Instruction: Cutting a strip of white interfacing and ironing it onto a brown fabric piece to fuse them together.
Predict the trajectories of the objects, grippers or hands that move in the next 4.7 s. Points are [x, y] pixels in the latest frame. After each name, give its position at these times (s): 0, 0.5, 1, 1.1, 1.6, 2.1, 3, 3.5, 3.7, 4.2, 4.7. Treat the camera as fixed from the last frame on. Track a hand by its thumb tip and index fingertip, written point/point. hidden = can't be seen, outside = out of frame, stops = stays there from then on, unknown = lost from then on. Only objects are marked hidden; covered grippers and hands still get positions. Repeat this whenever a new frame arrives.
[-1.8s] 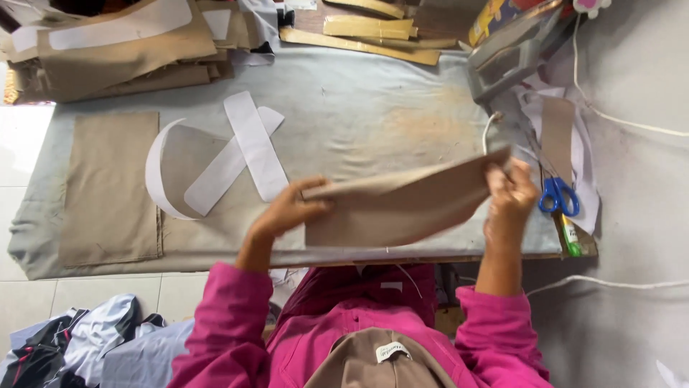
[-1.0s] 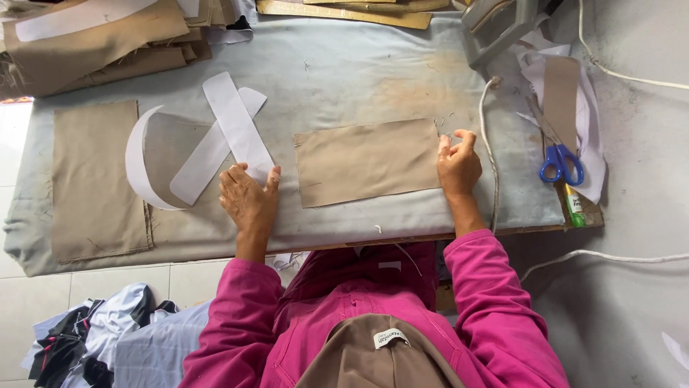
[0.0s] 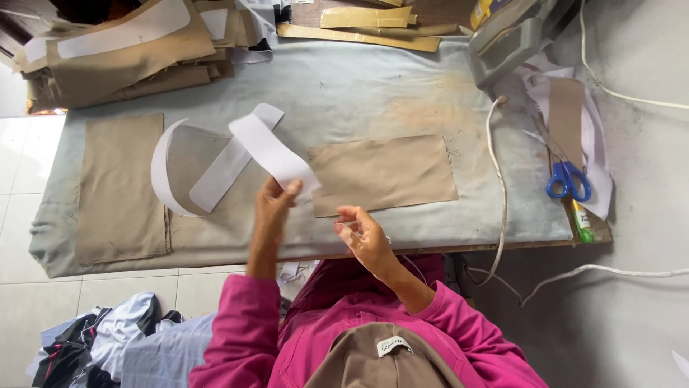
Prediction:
white interfacing strip: [273, 153] [333, 178] [372, 155] [374, 155] [376, 157] [377, 156] [427, 153] stops
clothes iron: [514, 41] [514, 41] [514, 41] [514, 41] [514, 41] [514, 41] [513, 26] [434, 140] [427, 150] [419, 144] [356, 156]
left hand: [303, 182]/[294, 174] [305, 172]/[308, 171] [334, 179]/[323, 159] [341, 183]/[331, 165] [342, 186]/[336, 172] [343, 184]/[338, 171] [340, 183]/[339, 169] [336, 186]/[336, 172] [334, 186]/[335, 172] [330, 192]/[331, 176] [299, 216]/[298, 203]
right hand: [337, 226]/[339, 214] [400, 194]/[397, 199] [431, 154]/[435, 159] [432, 153]/[436, 157] [438, 154]/[438, 157] [438, 153]/[439, 156] [502, 47]/[517, 42] [415, 133]/[437, 129] [411, 146]/[430, 136] [397, 121]/[411, 132] [327, 145]/[348, 138]

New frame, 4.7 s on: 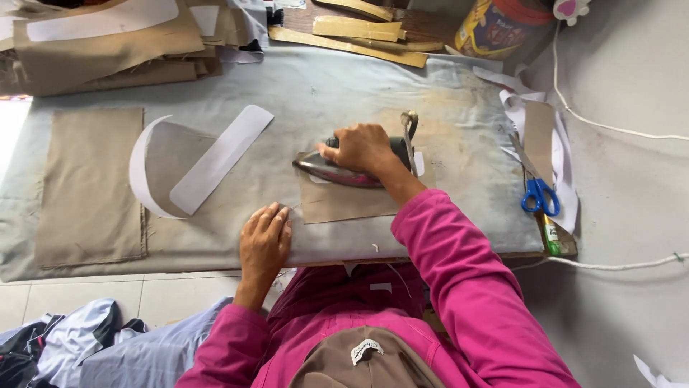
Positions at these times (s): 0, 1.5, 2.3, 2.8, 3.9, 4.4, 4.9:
right hand: [320, 151]/[340, 145] [323, 132]/[334, 144] [320, 135]/[329, 145] [314, 132]/[326, 141] [319, 133]/[332, 147] [326, 125]/[336, 147] [329, 127]/[335, 146]

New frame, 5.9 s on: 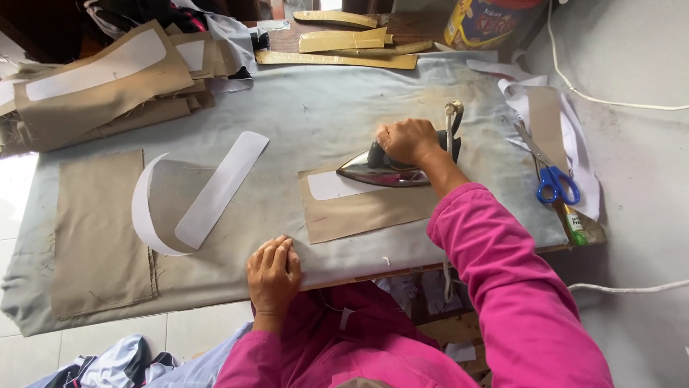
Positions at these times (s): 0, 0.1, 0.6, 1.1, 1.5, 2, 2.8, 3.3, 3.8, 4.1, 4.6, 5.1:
clothes iron: [396, 164] [397, 163] [408, 157] [413, 157] [406, 171] [392, 179] [346, 188] [410, 168] [411, 161] [405, 160] [413, 158] [425, 126]
left hand: [289, 249]/[290, 242] [289, 249]/[290, 243] [284, 252]/[288, 244] [284, 247]/[287, 239] [286, 246]/[291, 238] [287, 247]/[292, 240] [288, 250]/[290, 244] [355, 212]/[348, 190] [347, 238]/[334, 211] stops
right hand: [380, 128]/[393, 141] [378, 128]/[393, 140] [397, 125]/[402, 137] [400, 127]/[409, 140] [392, 142]/[402, 150] [374, 150]/[384, 162] [317, 159]/[336, 173] [400, 124]/[412, 143] [401, 153]/[412, 130] [406, 160]/[411, 129] [382, 140]/[408, 136] [401, 97]/[427, 101]

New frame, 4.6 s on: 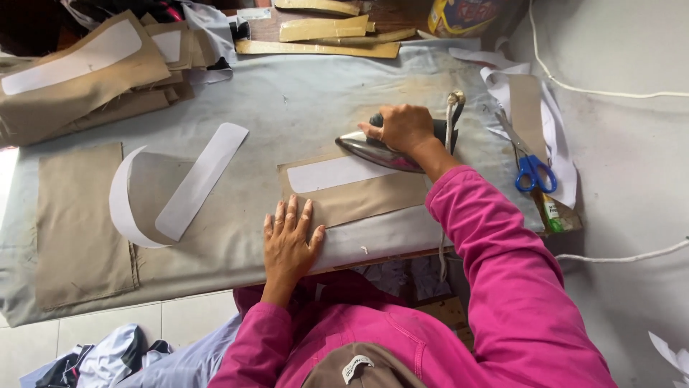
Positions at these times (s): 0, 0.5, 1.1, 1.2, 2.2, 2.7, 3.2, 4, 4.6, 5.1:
brown fabric piece: [355, 189] [355, 189] [351, 189] [351, 189] [144, 30] [87, 76] stops
white interfacing strip: [344, 171] [344, 171] [346, 170] [346, 169] [145, 11] [78, 55] stops
clothes iron: [396, 145] [408, 114] [461, 89] [460, 85] [454, 99] stops
left hand: [322, 227]/[310, 202] [322, 225]/[310, 200] [289, 191]/[275, 185] [294, 190]/[279, 189] outside outside [50, 186]/[58, 187] [119, 291]/[115, 293] [125, 281]/[119, 285] [112, 277]/[109, 277]
right hand: [361, 128]/[388, 123] [381, 84]/[408, 87] [500, 87]/[478, 97] [501, 89]/[488, 94] unknown

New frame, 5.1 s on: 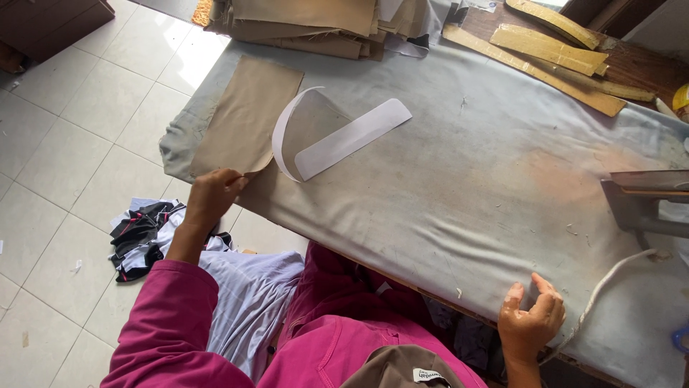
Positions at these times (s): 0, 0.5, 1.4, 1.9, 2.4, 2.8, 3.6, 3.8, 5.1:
brown fabric piece: [245, 119] [246, 121] [244, 123] [245, 121] [219, 121] [476, 263] [460, 229] [464, 230] [489, 222]
left hand: [243, 182]/[240, 181] [251, 194]/[246, 194] [263, 182]/[252, 182] [255, 177]/[258, 177] [213, 111]/[216, 119] [480, 215]/[476, 219] [413, 173]/[415, 170] [401, 187]/[406, 167] [413, 195]/[415, 170]
right hand: [522, 287]/[536, 279] [522, 287]/[535, 277] [523, 288]/[533, 279] [523, 288]/[534, 278] [527, 289]/[532, 275] [497, 273]/[512, 228] [544, 252]/[553, 250] [539, 281]/[541, 270] [567, 241]/[589, 225]

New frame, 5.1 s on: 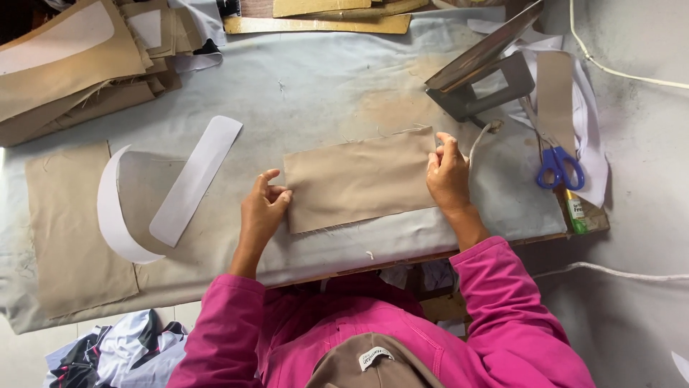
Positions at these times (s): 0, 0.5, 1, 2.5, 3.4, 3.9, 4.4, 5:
clothes iron: [482, 75] [482, 75] [482, 75] [482, 75] [482, 75] [482, 75] [449, 96] [410, 158]
white interfacing strip: [196, 180] [201, 170] [274, 184] [360, 163] stops
left hand: [289, 195]/[277, 171] [207, 188]/[168, 169] [271, 169]/[270, 170] [304, 181]/[290, 166] [309, 196]/[306, 181] stops
right hand: [433, 154]/[439, 133] [426, 161]/[434, 147] [320, 262]/[326, 221] [419, 157]/[426, 149] [422, 154]/[420, 153] [475, 116]/[515, 109] [438, 76]/[453, 68] [379, 163]/[402, 142]

